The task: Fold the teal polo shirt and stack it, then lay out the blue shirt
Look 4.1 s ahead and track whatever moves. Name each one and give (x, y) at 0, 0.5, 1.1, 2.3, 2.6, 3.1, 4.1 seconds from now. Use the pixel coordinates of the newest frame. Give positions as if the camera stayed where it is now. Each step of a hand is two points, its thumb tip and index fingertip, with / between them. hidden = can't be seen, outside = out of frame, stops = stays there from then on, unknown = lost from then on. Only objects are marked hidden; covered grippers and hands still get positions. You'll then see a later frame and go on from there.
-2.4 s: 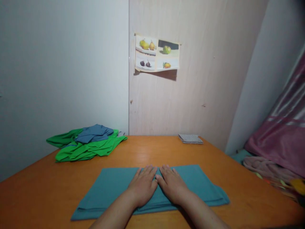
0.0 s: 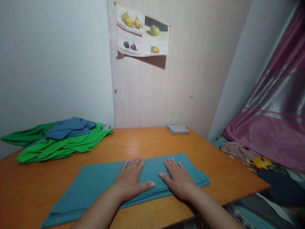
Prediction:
right hand: (160, 173)/(165, 161) (172, 164)/(179, 156) (172, 162)/(178, 155) (158, 170)/(162, 159) (151, 165)/(156, 156) (144, 175)/(149, 162) (154, 180)/(147, 174)

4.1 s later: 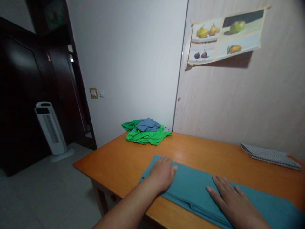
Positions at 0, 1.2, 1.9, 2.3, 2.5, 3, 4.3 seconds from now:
teal polo shirt: (198, 189) (198, 189) (198, 189) (198, 189) (198, 189) (205, 191) (245, 212)
left hand: (178, 169)/(173, 164) (175, 171)/(164, 157) (177, 175)/(170, 159) (178, 175)/(171, 161) (167, 160)/(165, 156) (156, 163)/(149, 166) (180, 163)/(180, 156)
right hand: (219, 202)/(207, 189) (225, 188)/(230, 180) (245, 193)/(256, 187) (254, 200)/(264, 192) (257, 205)/(265, 197) (203, 199)/(203, 181) (220, 190)/(213, 177)

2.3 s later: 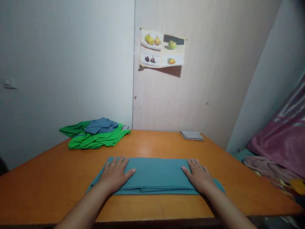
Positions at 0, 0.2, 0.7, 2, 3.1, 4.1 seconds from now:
teal polo shirt: (157, 176) (157, 176) (153, 176) (173, 178) (178, 175) (176, 171)
left hand: (134, 171)/(128, 159) (121, 160)/(121, 157) (109, 167)/(101, 173) (132, 159)/(132, 153) (147, 151)/(145, 155) (160, 169)/(154, 161)
right hand: (183, 168)/(189, 161) (185, 170)/(189, 163) (152, 183)/(154, 168) (161, 170)/(159, 162) (166, 165)/(164, 158) (167, 165)/(164, 160)

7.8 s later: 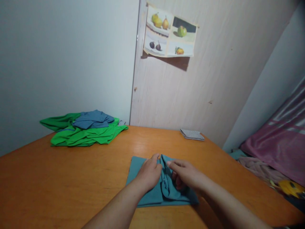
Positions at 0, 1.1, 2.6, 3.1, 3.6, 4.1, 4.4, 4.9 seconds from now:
teal polo shirt: (161, 181) (159, 181) (155, 179) (159, 179) stops
left hand: (159, 165)/(160, 155) (157, 159)/(158, 154) outside (157, 174)/(158, 174) (161, 188)/(164, 186) (161, 193)/(164, 192) (166, 195)/(164, 191) (162, 186)/(163, 189)
right hand: (167, 162)/(167, 170) (159, 172)/(160, 160) (159, 169)/(160, 158) (172, 162)/(165, 160) (186, 167)/(181, 168) (191, 195)/(193, 195) (197, 203)/(196, 199) (201, 200)/(199, 200)

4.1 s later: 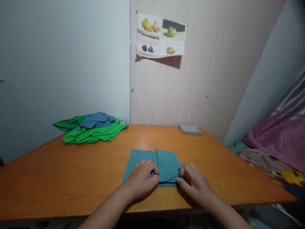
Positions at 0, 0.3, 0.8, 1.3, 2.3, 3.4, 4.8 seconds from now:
teal polo shirt: (155, 168) (155, 168) (155, 168) (154, 168) (155, 169) (154, 169) (127, 170)
left hand: (155, 177)/(157, 177) (159, 178)/(157, 176) (155, 172)/(157, 174) (160, 176)/(162, 172) (148, 169)/(152, 168) (156, 190)/(161, 178) (124, 190)/(128, 184)
right hand: (180, 179)/(182, 178) (187, 186)/(185, 182) (190, 184)/(188, 183) (183, 171)/(182, 175) (154, 168)/(155, 158) (174, 167)/(177, 171) (138, 170)/(138, 166)

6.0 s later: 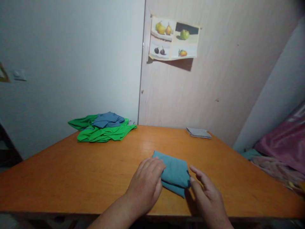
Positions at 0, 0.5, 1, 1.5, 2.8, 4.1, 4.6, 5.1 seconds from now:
left hand: (158, 180)/(167, 170) (165, 178)/(174, 168) (159, 180)/(171, 172) (160, 177)/(169, 167) (158, 182)/(173, 170) (161, 187)/(177, 185) (165, 193)/(177, 184) (168, 164)/(170, 157)
right hand: (192, 179)/(190, 169) (186, 196)/(181, 192) (185, 194)/(181, 195) (183, 170)/(183, 160) (186, 169)/(186, 171) (186, 162)/(185, 166) (167, 167)/(168, 158) (168, 168)/(171, 158)

